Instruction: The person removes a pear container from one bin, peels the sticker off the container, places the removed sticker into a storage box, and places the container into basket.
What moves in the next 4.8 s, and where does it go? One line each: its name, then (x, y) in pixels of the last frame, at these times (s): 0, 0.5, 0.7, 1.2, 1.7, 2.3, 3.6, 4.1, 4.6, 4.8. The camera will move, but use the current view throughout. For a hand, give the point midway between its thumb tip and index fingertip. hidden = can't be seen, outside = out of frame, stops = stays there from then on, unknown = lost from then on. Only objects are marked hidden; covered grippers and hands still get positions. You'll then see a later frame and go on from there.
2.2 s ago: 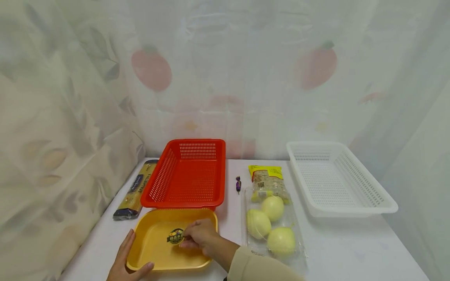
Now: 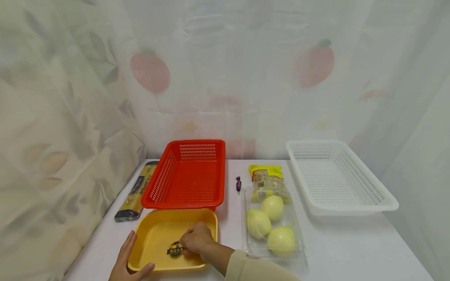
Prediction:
right hand: (176, 244) (169, 238) (170, 235) (174, 231) (183, 227) (198, 223) (244, 204) (259, 203) (274, 197) (279, 196)

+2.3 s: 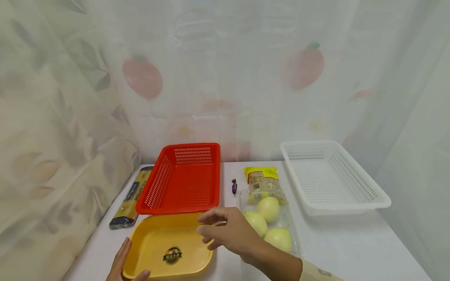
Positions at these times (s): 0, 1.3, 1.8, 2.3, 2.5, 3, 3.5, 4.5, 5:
right hand: (192, 227) (238, 207) (253, 205) (268, 198) (273, 197) (285, 196) (291, 198) (291, 209) (288, 211)

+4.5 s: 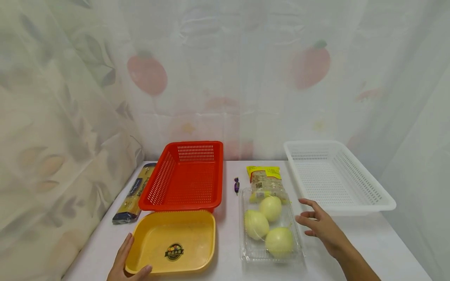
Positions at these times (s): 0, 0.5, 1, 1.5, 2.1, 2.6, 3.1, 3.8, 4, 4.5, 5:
right hand: (293, 209) (291, 211) (286, 210) (283, 209) (280, 212) stops

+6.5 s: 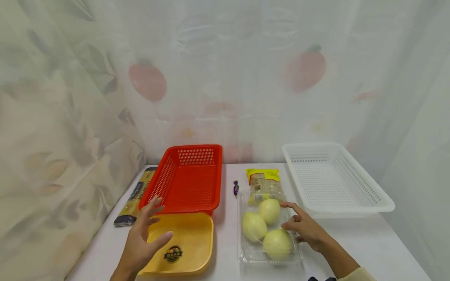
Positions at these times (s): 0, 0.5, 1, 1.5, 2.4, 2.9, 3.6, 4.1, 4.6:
left hand: (159, 214) (176, 211) (192, 210) (205, 211) (225, 210) (230, 210) (234, 210) (236, 211) (240, 211)

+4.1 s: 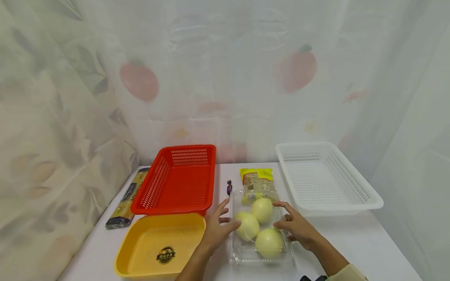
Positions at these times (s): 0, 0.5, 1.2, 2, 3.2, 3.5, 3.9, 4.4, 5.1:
clear plastic container of pears: (262, 226) (262, 226) (262, 226) (262, 228) (256, 225) (255, 222) (251, 218) (243, 207) (222, 191)
left hand: (229, 210) (233, 211) (237, 213) (240, 216) (234, 212) (232, 209) (228, 203) (219, 193) (199, 178)
right hand: (269, 214) (269, 215) (269, 214) (269, 217) (265, 213) (263, 211) (260, 205) (252, 196) (231, 180)

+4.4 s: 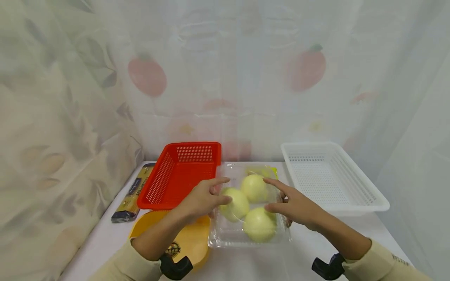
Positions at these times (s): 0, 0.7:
clear plastic container of pears: (250, 205) (230, 189)
left hand: (227, 190) (207, 175)
right hand: (260, 194) (239, 178)

